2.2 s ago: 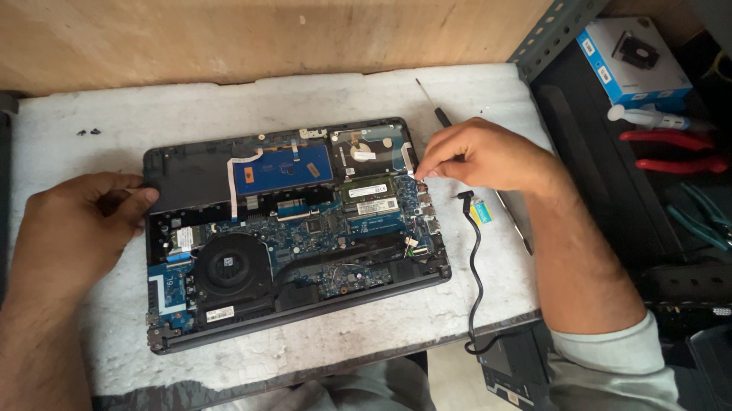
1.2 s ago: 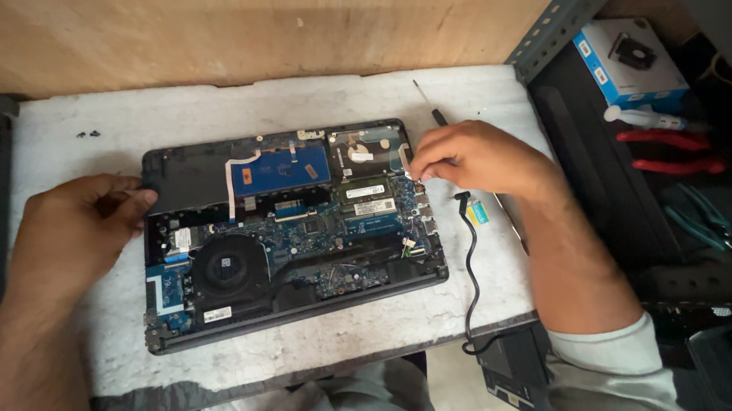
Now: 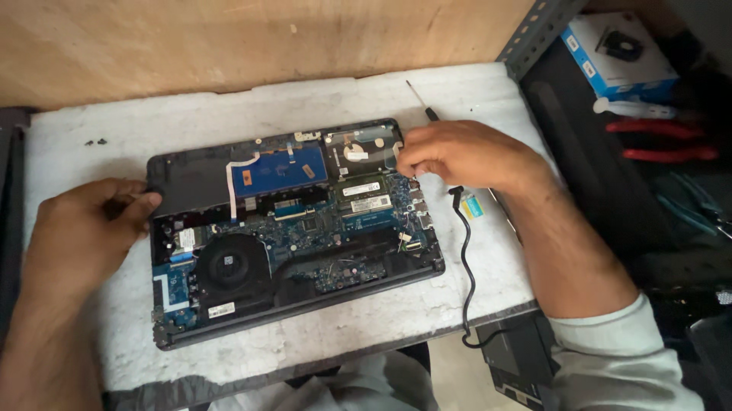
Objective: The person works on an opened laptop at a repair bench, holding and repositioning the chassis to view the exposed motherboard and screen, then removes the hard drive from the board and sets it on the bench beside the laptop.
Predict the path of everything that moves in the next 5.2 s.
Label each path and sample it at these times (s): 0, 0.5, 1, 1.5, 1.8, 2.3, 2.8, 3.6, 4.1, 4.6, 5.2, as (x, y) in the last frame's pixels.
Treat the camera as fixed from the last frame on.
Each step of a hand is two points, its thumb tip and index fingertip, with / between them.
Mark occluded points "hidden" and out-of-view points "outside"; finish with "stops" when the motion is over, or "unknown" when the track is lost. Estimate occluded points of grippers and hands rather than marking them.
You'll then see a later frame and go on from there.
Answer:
left hand: (154, 200)/(144, 193) (149, 201)/(139, 194) (151, 200)/(141, 194) (149, 198)/(139, 192) (147, 199)/(139, 194) (147, 198)/(140, 192) (144, 200)/(135, 194) (144, 194)/(137, 193) stops
right hand: (435, 168)/(419, 173) (421, 170)/(413, 173) (424, 168)/(411, 172) (416, 166)/(400, 169) (416, 167)/(404, 170) (417, 165)/(404, 170) (420, 168)/(400, 174) (428, 155)/(423, 149) (434, 200)/(446, 189) (422, 178)/(419, 172) (411, 176)/(402, 174)

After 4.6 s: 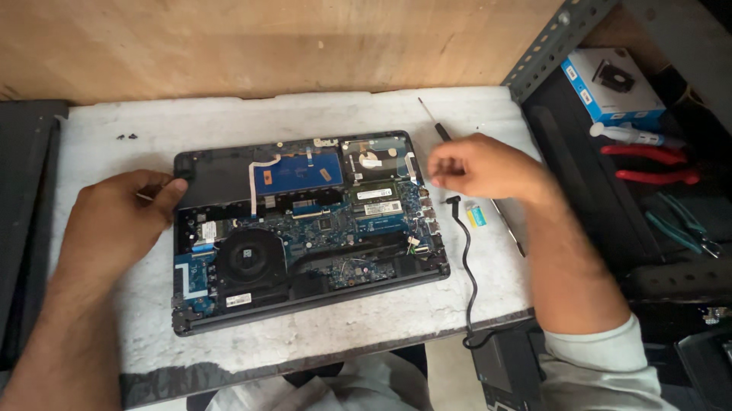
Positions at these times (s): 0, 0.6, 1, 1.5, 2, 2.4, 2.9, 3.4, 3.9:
right hand: (438, 188)/(436, 182) (429, 185)/(420, 183) (428, 187)/(421, 183) (423, 146)/(415, 157) (425, 153)/(414, 153) (421, 185)/(414, 185) (433, 186)/(421, 191) (428, 185)/(416, 194) (423, 189)/(418, 188)

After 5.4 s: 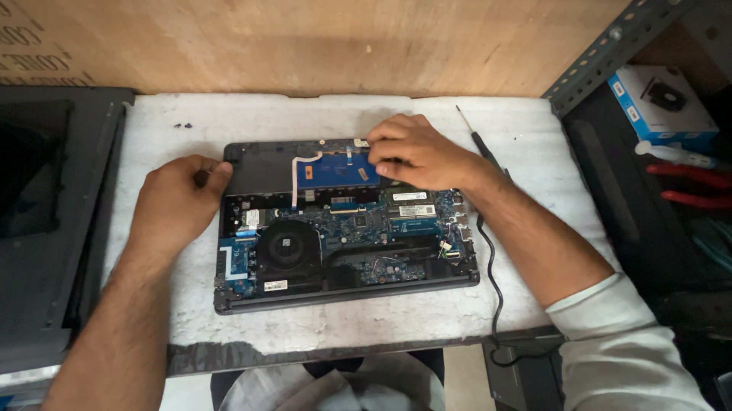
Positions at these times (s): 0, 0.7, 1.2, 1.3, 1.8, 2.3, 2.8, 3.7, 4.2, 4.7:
hard drive with ribbon cable: (395, 171) (427, 150) (413, 160) (414, 161) (416, 161) (419, 161) (420, 163) (422, 161) (421, 138) (313, 100)
left hand: (227, 169)/(220, 170) (357, 171)/(347, 159) (409, 156)/(400, 153) (410, 157)/(400, 154) (412, 158)/(404, 151) (414, 159)/(406, 152) (415, 160)/(406, 151) (409, 157)/(398, 150) (403, 134)/(396, 127) (283, 105)/(274, 93)
right hand: (379, 173)/(379, 168) (417, 186)/(401, 136) (467, 181)/(454, 181) (472, 193)/(457, 193) (477, 196)/(464, 195) (476, 200)/(466, 198) (474, 195)/(468, 197) (465, 199)/(469, 185) (475, 176)/(473, 170) (474, 197)/(469, 187)

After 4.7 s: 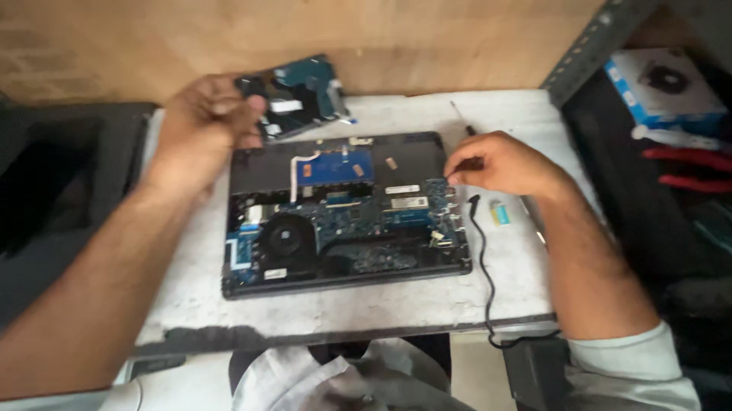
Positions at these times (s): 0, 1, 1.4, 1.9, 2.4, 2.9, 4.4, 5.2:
opened laptop: (345, 213) (345, 213) (345, 213) (345, 213) (346, 225) (344, 223) (327, 172) (334, 161)
hard drive with ribbon cable: (292, 99) outside (12, 227) (27, 244) (20, 253) stops
left hand: (259, 104)/(254, 94) outside outside outside (252, 191)/(221, 205) (243, 182)/(226, 198) (139, 175)/(127, 179) unknown
right hand: (453, 184)/(449, 174) (454, 187)/(450, 182) (456, 191)/(451, 186) (455, 189)/(450, 182) (437, 163)/(446, 175) (448, 142)/(443, 169) (506, 129)/(549, 97) (510, 141)/(543, 121)

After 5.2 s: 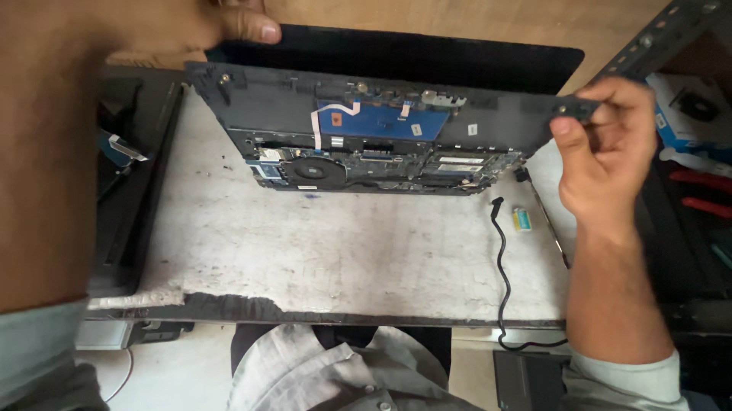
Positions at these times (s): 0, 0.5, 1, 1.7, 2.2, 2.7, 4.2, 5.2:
opened laptop: (377, 128) (376, 135) (378, 142) (389, 122) (387, 118) (374, 126) (372, 126) (366, 165)
black charger cable: (503, 273) (503, 273) (503, 273) (503, 273) (527, 273) (529, 270) (523, 271) (539, 258)
right hand: (556, 119)/(590, 102) (557, 202)/(583, 172) (565, 217)/(580, 186) (502, 210)/(530, 208) (499, 201)/(505, 205) (504, 187)/(511, 193) (495, 188)/(494, 192) (505, 175)/(491, 157)

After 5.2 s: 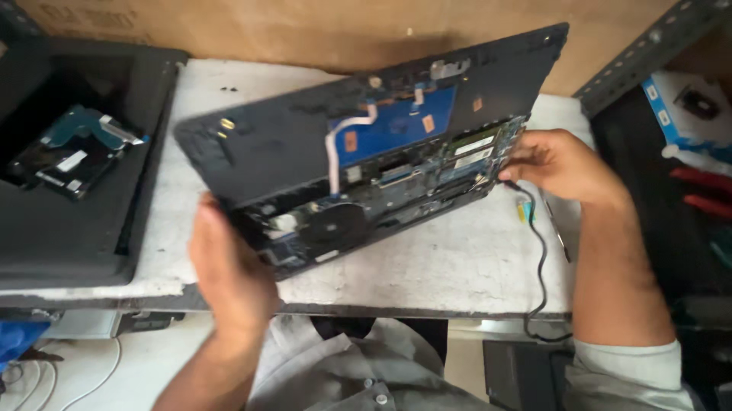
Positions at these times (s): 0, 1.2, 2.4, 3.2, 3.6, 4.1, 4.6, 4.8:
opened laptop: (372, 160) (376, 164) (391, 165) (390, 165) (391, 164) (392, 164) (395, 168) (393, 171)
black charger cable: (542, 258) (551, 236) (552, 253) stops
left hand: (207, 211)/(250, 189) (311, 291)/(288, 279) (330, 297)/(322, 266) (327, 294)/(331, 258) (327, 296)/(330, 260) (328, 299)/(323, 268) (294, 323)/(276, 227) (305, 326)/(273, 215)
right hand: (509, 174)/(496, 155) (518, 155)/(521, 155) (515, 163)/(517, 163) (513, 161)/(514, 159) (514, 162)/(516, 158) (517, 163)/(519, 160) (523, 164)/(524, 157) (531, 157)/(527, 148)

